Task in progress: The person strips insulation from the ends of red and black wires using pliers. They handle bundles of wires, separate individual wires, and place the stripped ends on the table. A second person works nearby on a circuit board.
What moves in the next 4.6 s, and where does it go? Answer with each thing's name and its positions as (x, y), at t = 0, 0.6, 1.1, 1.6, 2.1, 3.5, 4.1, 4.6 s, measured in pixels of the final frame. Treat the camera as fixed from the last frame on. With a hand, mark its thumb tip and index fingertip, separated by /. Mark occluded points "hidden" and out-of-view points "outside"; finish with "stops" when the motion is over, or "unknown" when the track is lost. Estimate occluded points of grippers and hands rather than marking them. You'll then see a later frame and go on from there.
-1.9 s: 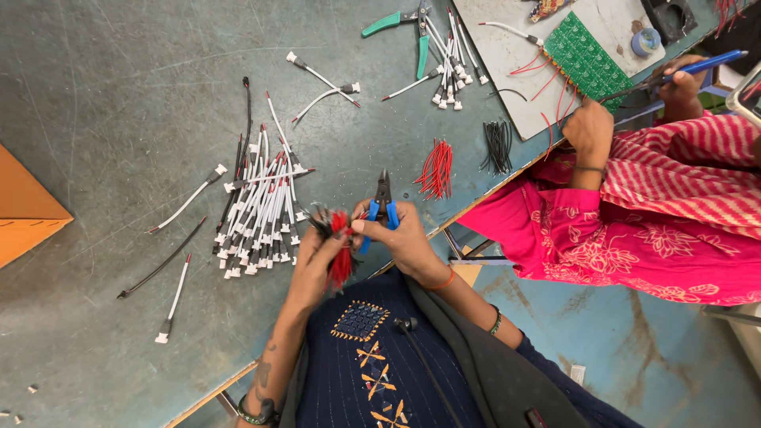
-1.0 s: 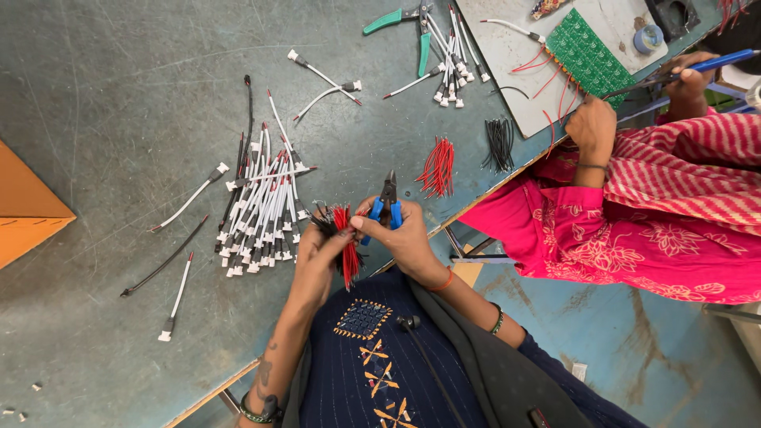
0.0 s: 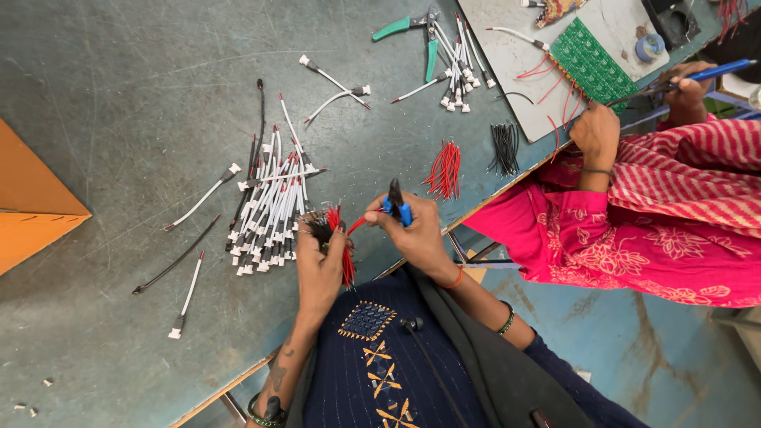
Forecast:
blue-handled cutting pliers: (397, 204) (426, 196) (406, 222) (406, 216) (406, 199) (386, 209) stops
banded bundle of red and black wires: (332, 241) (278, 263) stops
small bunch of red wires: (356, 226) (380, 236) (373, 265) (371, 248) (359, 244) (340, 215) stops
left hand: (340, 231)/(333, 227) (301, 260)/(279, 242) (372, 245)/(381, 241) (373, 232)/(381, 227) (364, 226)/(374, 221) (345, 216)/(353, 199) stops
right hand: (369, 215)/(372, 212) (399, 209)/(401, 209) (386, 239)/(387, 231) (383, 222)/(374, 201) (381, 209)/(378, 196) (363, 226)/(374, 206) stops

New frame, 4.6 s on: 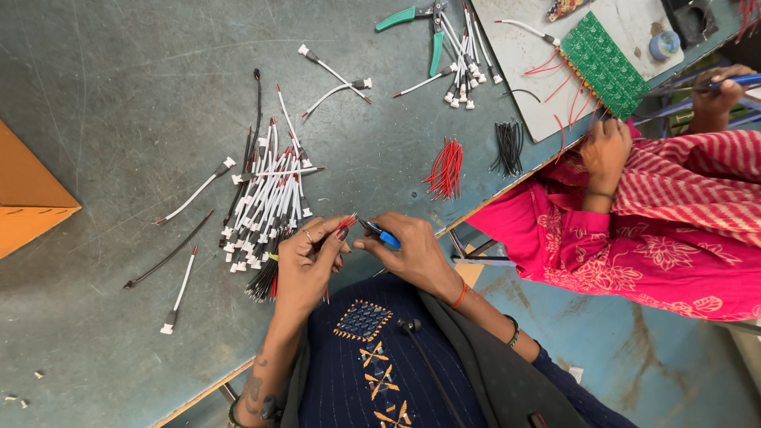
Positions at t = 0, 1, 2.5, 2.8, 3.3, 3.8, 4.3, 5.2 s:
blue-handled cutting pliers: (379, 233) (389, 213) (371, 238) (373, 235) (375, 234) (375, 232) (373, 232) (387, 225)
small bunch of red wires: (335, 234) (339, 233) (317, 240) (320, 240) (321, 240) (321, 238) (322, 237) (327, 239)
left hand: (342, 235)/(349, 218) (345, 234)/(350, 220) (333, 232)/(333, 223) stops
right hand: (358, 245)/(371, 229) (359, 221)/(361, 216) (352, 246)/(362, 225) (355, 243)/(365, 223) (356, 239)/(369, 224) (356, 240)/(367, 220) (354, 238)/(366, 225) (365, 233)/(380, 230)

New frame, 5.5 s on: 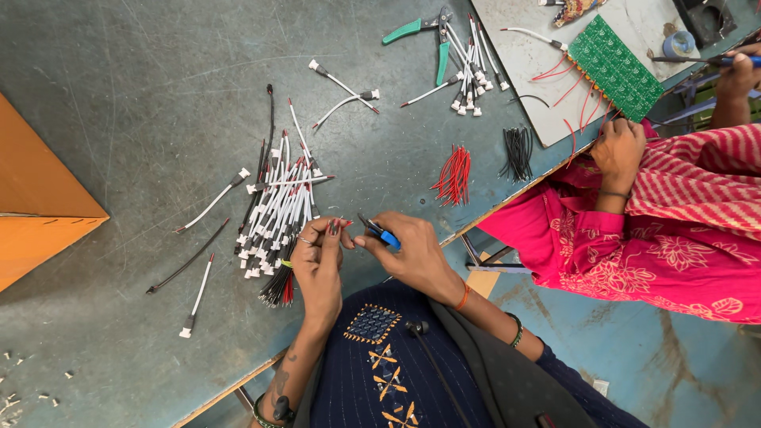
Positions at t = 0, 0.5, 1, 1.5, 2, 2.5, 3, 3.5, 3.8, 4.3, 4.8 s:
blue-handled cutting pliers: (378, 232) (378, 231) (380, 231) (380, 230) (402, 208) (386, 232) (381, 234) (381, 232) (395, 218) (402, 223) (402, 224)
small bunch of red wires: (332, 233) (342, 234) (347, 231) (348, 230) (339, 238) (335, 237) (334, 238) (337, 237) (354, 225) (365, 232) (363, 236)
left hand: (334, 229)/(342, 224) (341, 231)/(345, 217) (344, 230)/(346, 214) (345, 231)/(347, 215) (348, 232)/(337, 219) (345, 230)/(345, 226) (347, 226)/(349, 222) (348, 226)/(350, 220) (350, 222)/(355, 219) (355, 230)/(360, 227) (356, 231)/(365, 236)
right hand: (360, 240)/(374, 233) (361, 239)/(374, 225) (363, 237)/(377, 222) (364, 237)/(381, 225) (380, 217)/(399, 217) (369, 242)/(383, 228) (365, 243)/(381, 227) (362, 238)/(383, 232) (373, 229)/(395, 229) (373, 231)/(370, 230) (374, 231)/(371, 227)

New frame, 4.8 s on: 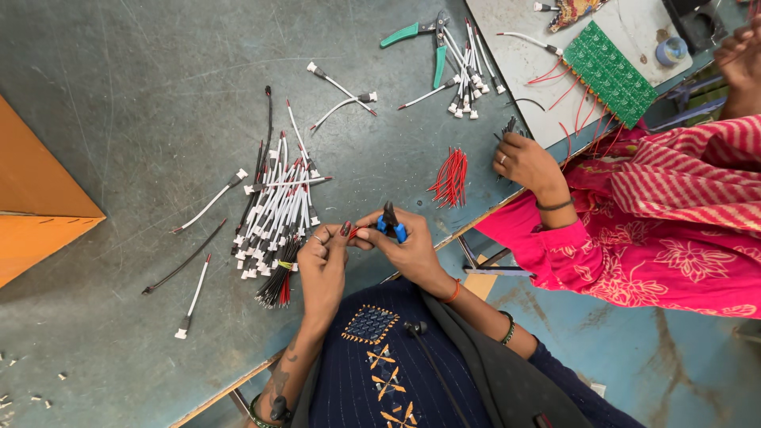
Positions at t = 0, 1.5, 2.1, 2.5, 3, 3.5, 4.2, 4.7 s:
blue-handled cutting pliers: (390, 224) (412, 219) (417, 218) (441, 218) (528, 251) (482, 243) (364, 251) (362, 241)
banded bundle of red and black wires: (282, 272) (282, 272) (282, 272) (282, 272) (282, 272) (282, 272) (303, 272) (330, 265)
small bunch of red wires: (352, 235) (374, 242) (398, 229) (423, 220) (478, 186) hidden hidden hidden
left hand: (345, 230)/(354, 235) (377, 220)/(388, 218) (401, 203)/(406, 195) (433, 195)/(439, 195) (493, 171)/(483, 162) (306, 222)/(305, 215) (300, 280)/(302, 278) (327, 268)/(323, 263)
right hand: (362, 231)/(359, 227) (393, 222)/(390, 205) (394, 222)/(397, 225) (416, 209)/(411, 215) (518, 231)/(504, 229) (462, 232)/(453, 230) (338, 265)/(333, 257) (332, 258)/(334, 247)

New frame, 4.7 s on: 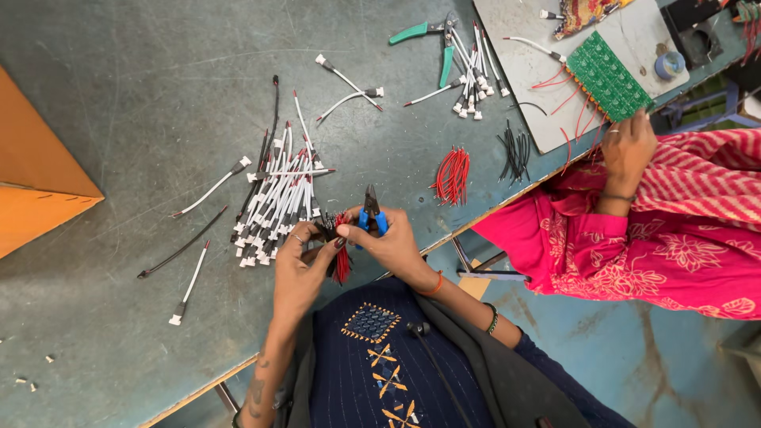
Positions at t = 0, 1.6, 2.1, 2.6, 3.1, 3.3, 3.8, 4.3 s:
blue-handled cutting pliers: (372, 214) (357, 219) (451, 153) (359, 208) (369, 215) (372, 222) (396, 205) (391, 211)
banded bundle of red and black wires: (334, 246) hidden hidden hidden hidden hidden (280, 246) (280, 246)
small bunch of red wires: hidden hidden (389, 174) (361, 211) (335, 245) (338, 268) (357, 253) (352, 255)
left hand: (336, 240)/(331, 235) (376, 221)/(378, 211) unknown
right hand: (342, 229)/(344, 220) (344, 226)/(345, 223) (417, 155)/(416, 160) (346, 226)/(353, 223) (344, 231)/(347, 223) (349, 230)/(356, 221) (366, 218)/(360, 197) (367, 222)/(359, 204)

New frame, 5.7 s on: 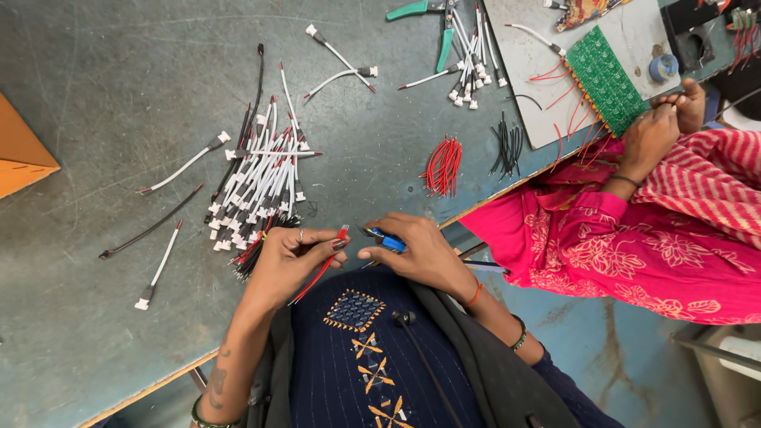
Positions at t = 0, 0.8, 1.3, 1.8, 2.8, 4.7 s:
left hand: (335, 242)/(345, 237) (343, 249)/(353, 245) (341, 252)/(349, 255) (342, 251)/(351, 251) (341, 249)/(351, 249) unknown

